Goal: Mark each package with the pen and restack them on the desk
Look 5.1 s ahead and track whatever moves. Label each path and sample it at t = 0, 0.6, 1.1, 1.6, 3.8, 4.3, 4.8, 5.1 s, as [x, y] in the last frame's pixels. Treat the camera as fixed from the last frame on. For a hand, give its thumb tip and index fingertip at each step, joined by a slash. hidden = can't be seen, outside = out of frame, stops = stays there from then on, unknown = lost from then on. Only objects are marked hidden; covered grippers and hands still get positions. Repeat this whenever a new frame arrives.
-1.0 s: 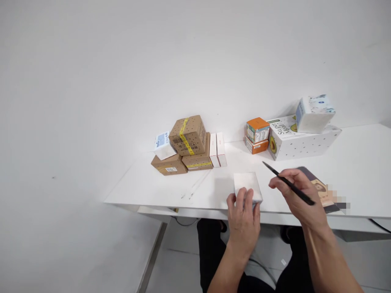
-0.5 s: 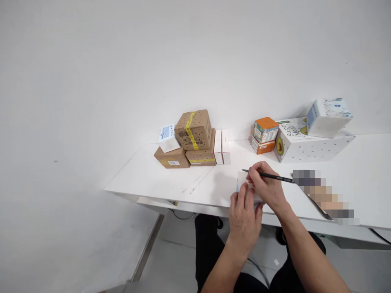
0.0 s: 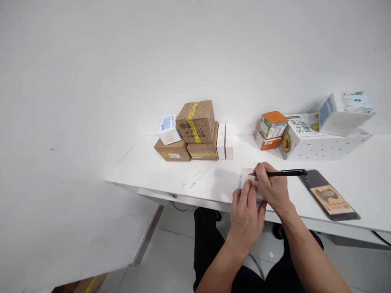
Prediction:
black pen: [278, 173] [280, 173] [284, 182] [281, 186] stops
smartphone in picture case: [327, 195] [327, 195] [327, 195] [334, 195] [267, 212] [267, 210] [286, 202] [310, 197]
left hand: [261, 203]/[256, 184] [261, 202]/[256, 185] [265, 203]/[257, 186] [271, 202]/[257, 185] unknown
right hand: [257, 164]/[256, 177] [261, 164]/[258, 176] [284, 177]/[276, 168] [300, 182]/[312, 173] [270, 191]/[244, 183] [270, 191]/[243, 184] [290, 187]/[261, 176] [323, 186]/[291, 174]

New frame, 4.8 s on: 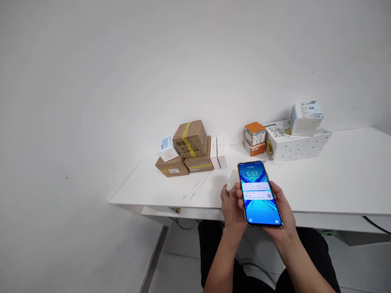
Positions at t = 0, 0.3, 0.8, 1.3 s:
small white box: [235, 181] [239, 185] [239, 184] [238, 156]
smartphone in picture case: [259, 193] [279, 187] [308, 187] [307, 190]
left hand: [241, 195]/[237, 186] [245, 195]/[237, 185] [244, 200]/[235, 183] [246, 167]/[236, 155]
right hand: [265, 182]/[243, 176] [289, 177]/[268, 172] [293, 186]/[299, 177] [279, 186]/[277, 187]

